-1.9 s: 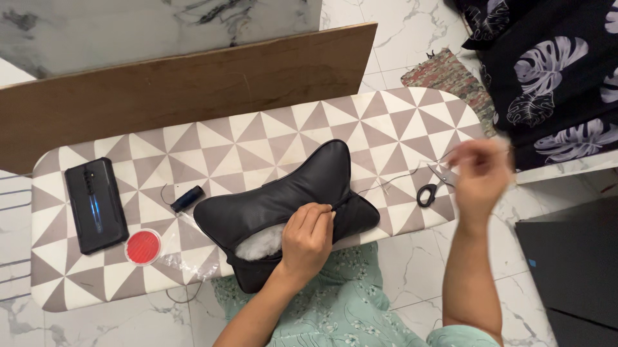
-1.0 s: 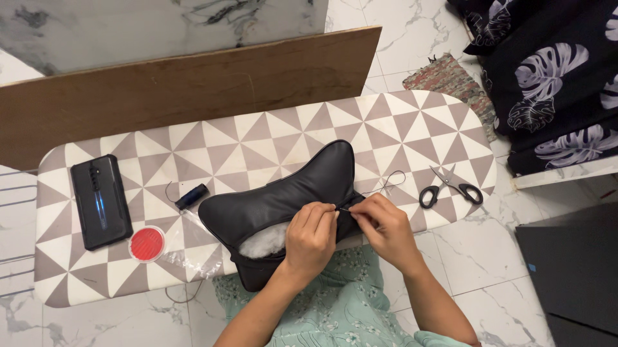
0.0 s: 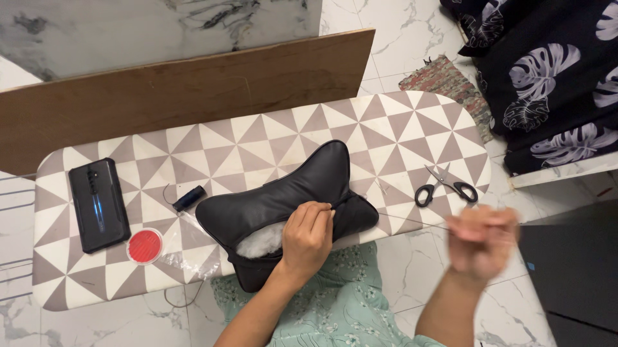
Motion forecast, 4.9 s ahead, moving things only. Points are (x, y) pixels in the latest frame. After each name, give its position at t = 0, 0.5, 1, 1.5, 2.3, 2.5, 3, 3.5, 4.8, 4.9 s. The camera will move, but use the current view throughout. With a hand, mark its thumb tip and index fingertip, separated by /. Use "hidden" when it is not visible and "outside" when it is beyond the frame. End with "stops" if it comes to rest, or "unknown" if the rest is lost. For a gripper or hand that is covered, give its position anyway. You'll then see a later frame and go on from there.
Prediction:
sewing needle with black thread: (452, 227) (399, 216) (354, 206) (355, 198) (356, 210) (357, 207) (442, 219) outside (570, 231) (524, 216)
left hand: (331, 211)/(329, 211) (332, 211)/(329, 212) (331, 212)/(329, 211) (331, 212)/(329, 211) (331, 211)/(328, 213) (329, 210)/(325, 210) (341, 213)/(345, 194) (380, 228)/(376, 225) (323, 215)/(324, 198) (314, 213)/(314, 198)
right hand: (493, 230)/(492, 228) (581, 250)/(597, 248) (359, 217)/(362, 208) (362, 207)/(362, 209) (356, 212)/(360, 217) (364, 212)/(363, 215) (470, 222)/(468, 219) (604, 274)/outside (577, 238)/(579, 232) (532, 221)/(532, 215)

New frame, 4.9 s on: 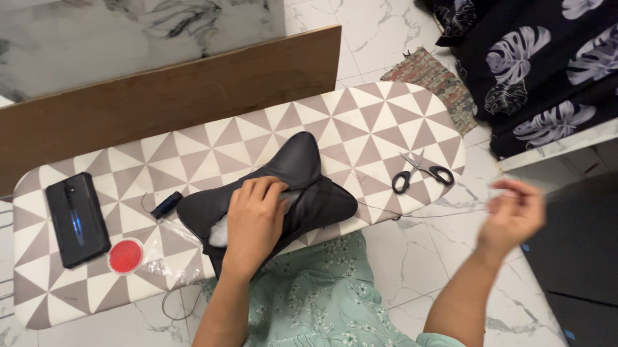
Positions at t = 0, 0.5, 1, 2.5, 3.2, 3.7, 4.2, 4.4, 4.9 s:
sewing needle with black thread: (496, 189) (296, 193) (301, 196) (294, 194) (322, 182) stops
left hand: (287, 201)/(285, 186) (285, 194)/(283, 190) (282, 196)/(283, 189) (293, 206)/(282, 194) (301, 204)/(296, 195) (300, 206)/(294, 194) (300, 207)/(295, 197) (303, 217)/(289, 200) (290, 206)/(284, 192)
right hand: (505, 193)/(504, 187) (308, 206)/(299, 194) (306, 204)/(303, 197) (297, 195)/(299, 192) (333, 188)/(322, 181) stops

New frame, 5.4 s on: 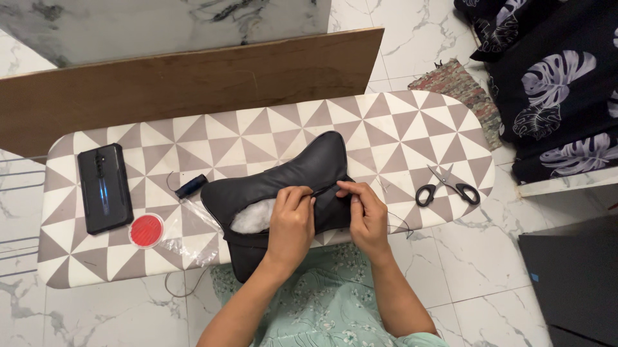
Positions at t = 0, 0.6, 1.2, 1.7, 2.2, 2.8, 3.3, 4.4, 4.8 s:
sewing needle with black thread: (339, 185) (337, 195) (335, 195) (334, 194) (335, 195) (333, 194) (335, 197) (333, 194) (324, 185)
right hand: (356, 195)/(343, 187) (346, 201)/(344, 196) (342, 203)/(340, 197) (341, 203)/(340, 198) (339, 200)/(339, 198) (337, 197)/(338, 197) (338, 201)/(340, 202) (341, 202)/(344, 203) (338, 193)/(344, 188)

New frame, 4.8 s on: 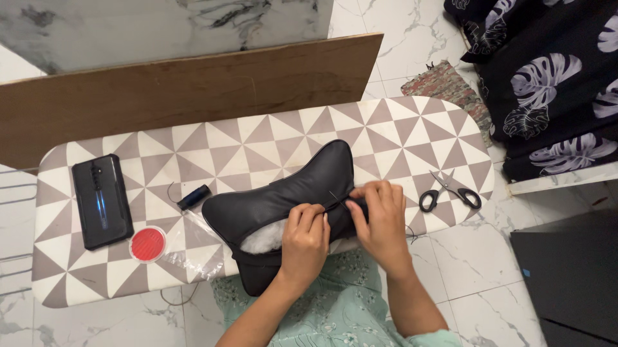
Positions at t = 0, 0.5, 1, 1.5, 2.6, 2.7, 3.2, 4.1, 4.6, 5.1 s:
sewing needle with black thread: (334, 196) (331, 185) (451, 114) (425, 173) (348, 202) (348, 202) (371, 236) (363, 215) (360, 205) (367, 195)
right hand: (348, 203)/(354, 198) (331, 187)/(336, 183) (465, 108)/(464, 112) (433, 171)/(434, 166) (359, 202)/(356, 197) (360, 202)/(357, 198) (373, 235)/(375, 228) (585, 260)/(587, 253) (359, 213)/(364, 206) (373, 205)/(375, 207)

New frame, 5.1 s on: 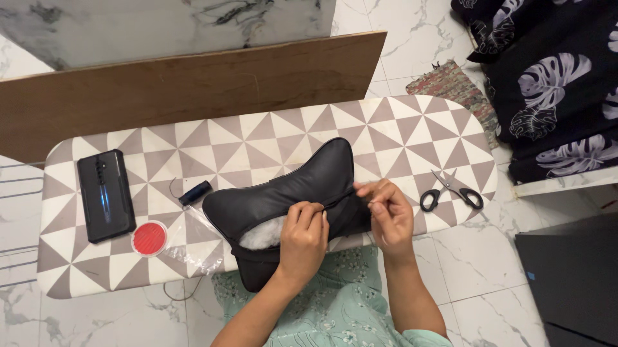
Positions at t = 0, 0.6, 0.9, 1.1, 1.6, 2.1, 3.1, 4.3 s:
sewing needle with black thread: (363, 193) (368, 200) (369, 196) (374, 190) (383, 188) (418, 204) (344, 207) (343, 205)
right hand: (370, 203)/(371, 205) (369, 212)/(372, 219) (369, 207)/(372, 213) (375, 204)/(377, 210) (386, 194)/(387, 200) (426, 203)/(432, 199) (353, 217)/(351, 211) (345, 211)/(346, 208)

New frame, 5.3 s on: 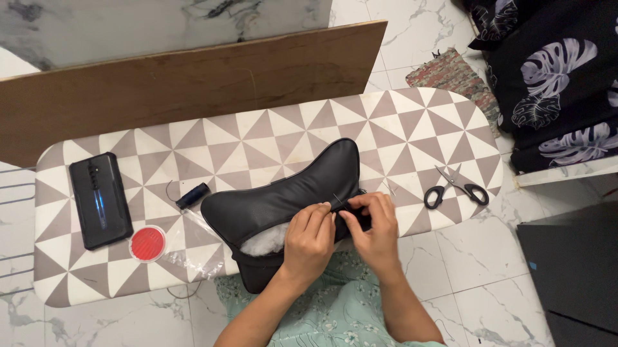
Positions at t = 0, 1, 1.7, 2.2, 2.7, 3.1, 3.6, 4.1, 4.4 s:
sewing needle with black thread: (339, 200) (464, 120) (433, 172) (353, 205) (352, 205) (351, 207) (354, 209) (365, 218) (363, 227)
right hand: (344, 209)/(352, 204) (471, 118)/(472, 119) (443, 177)/(442, 172) (366, 211)/(363, 205) (366, 211)/(363, 206) (365, 212)/(362, 207) (365, 212)/(362, 208) (372, 218)/(371, 216) (376, 226)/(373, 222)

